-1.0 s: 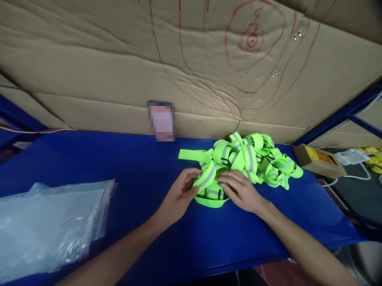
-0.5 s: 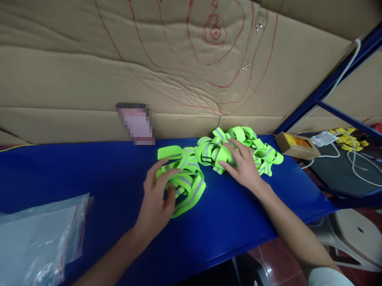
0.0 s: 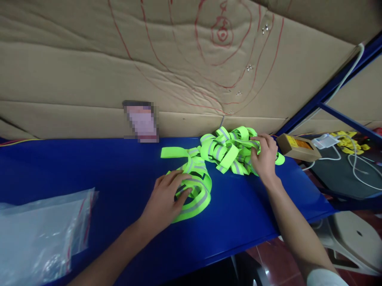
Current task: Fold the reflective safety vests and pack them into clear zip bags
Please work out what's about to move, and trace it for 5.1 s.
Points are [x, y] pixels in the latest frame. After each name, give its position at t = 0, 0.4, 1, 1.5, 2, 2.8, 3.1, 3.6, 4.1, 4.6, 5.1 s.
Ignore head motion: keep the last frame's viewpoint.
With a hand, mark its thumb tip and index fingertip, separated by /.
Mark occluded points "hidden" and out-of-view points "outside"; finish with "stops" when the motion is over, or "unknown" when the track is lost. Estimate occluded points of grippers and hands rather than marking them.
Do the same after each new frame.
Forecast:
neon green reflective strap vest with black buckle: [190, 187] [192, 183] [197, 186] [197, 178] [200, 169] [224, 183] [216, 188] [211, 201] [201, 188] [199, 199] [175, 80]
left hand: [189, 187]/[192, 180] [181, 177]/[183, 171] [196, 197]/[194, 176] [175, 170]/[172, 170] [146, 156]/[152, 162] [201, 203]/[207, 195] [188, 193]/[189, 182] [198, 204]/[192, 184] [158, 177]/[166, 167] [196, 179]/[194, 173] [162, 69]/[145, 30]
right hand: [254, 148]/[250, 140] [221, 164]/[217, 154] [206, 199]/[204, 161] [229, 170]/[220, 161] [244, 159]/[242, 140] [236, 165]/[234, 144] [232, 174]/[230, 161] [213, 202]/[204, 169] [224, 176]/[218, 173] [209, 201]/[209, 203] [224, 175]/[219, 163]

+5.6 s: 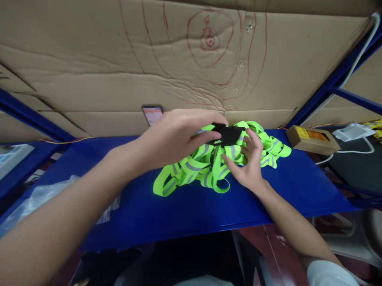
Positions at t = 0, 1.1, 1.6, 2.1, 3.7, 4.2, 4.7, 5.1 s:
neon green reflective strap vest with black buckle: [200, 159] [214, 156] [211, 152] [198, 145] hidden [179, 60] [219, 63] [198, 70]
left hand: [220, 133]/[224, 129] [220, 130]/[212, 138] [203, 115]/[201, 125] [172, 105]/[173, 112] unknown
right hand: [224, 157]/[245, 128] [245, 143]/[246, 135] [232, 154]/[228, 150] [231, 158]/[225, 145] [226, 156]/[227, 124] [256, 145]/[258, 134] unknown

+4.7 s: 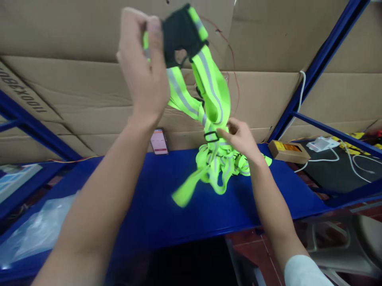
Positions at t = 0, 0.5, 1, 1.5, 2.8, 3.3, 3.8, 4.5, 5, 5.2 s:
neon green reflective strap vest with black buckle: [200, 107] [189, 108] [200, 137] [211, 132] [199, 145] [187, 149] [189, 150] [201, 146] [192, 145] [189, 142]
left hand: [153, 27]/[159, 41] [157, 66]/[174, 71] [181, 143]/[195, 115] [199, 144]/[198, 140] [188, 143]/[180, 140] [190, 138]/[182, 134] [192, 137]/[185, 132] [178, 135]/[174, 133] [186, 122]/[184, 119] [179, 119]/[174, 118]

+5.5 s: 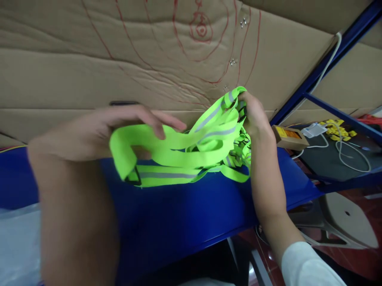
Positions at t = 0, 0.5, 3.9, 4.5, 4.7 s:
neon green reflective strap vest with black buckle: [200, 147] [213, 143] [208, 150] [199, 155] [197, 159]
left hand: [160, 150]/[164, 134] [192, 155]/[207, 149] [199, 123]/[192, 113] [199, 102]/[173, 100] [203, 104]/[184, 104]
right hand: [233, 94]/[233, 100] [230, 88]/[225, 93] unknown

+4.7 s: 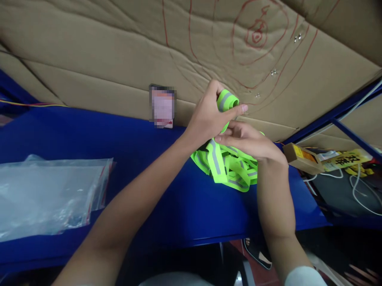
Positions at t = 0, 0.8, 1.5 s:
neon green reflective strap vest with black buckle: [226, 155] [248, 140] [236, 148]
left hand: [245, 106]/[228, 101] [248, 131]/[249, 113] [234, 130]/[237, 118]
right hand: [214, 141]/[216, 135] [266, 94]/[258, 99] [246, 135]/[252, 103]

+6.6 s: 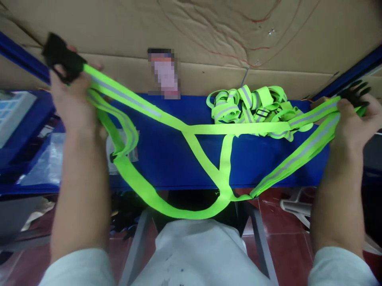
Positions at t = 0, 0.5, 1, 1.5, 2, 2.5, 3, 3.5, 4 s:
neon green reflective strap vest with black buckle: [209, 151] [219, 145] [223, 149] [223, 149] [221, 148] [224, 146] [217, 148] [221, 158] [216, 163]
left hand: [89, 81]/[61, 50] [166, 56]/[161, 32] [224, 118]/[220, 98] [222, 119]/[220, 100] [219, 140]/[216, 108] [192, 128]/[188, 124] [179, 121]/[170, 114] [160, 127]/[158, 117] [176, 136]/[175, 131]
right hand: [337, 103]/[340, 100] [312, 94]/[327, 69] [246, 119]/[245, 95] [240, 123]/[237, 101] [238, 131]/[233, 113] [258, 125]/[262, 111] [263, 121]/[262, 111] [284, 135]/[269, 130] [214, 156]/[216, 146]

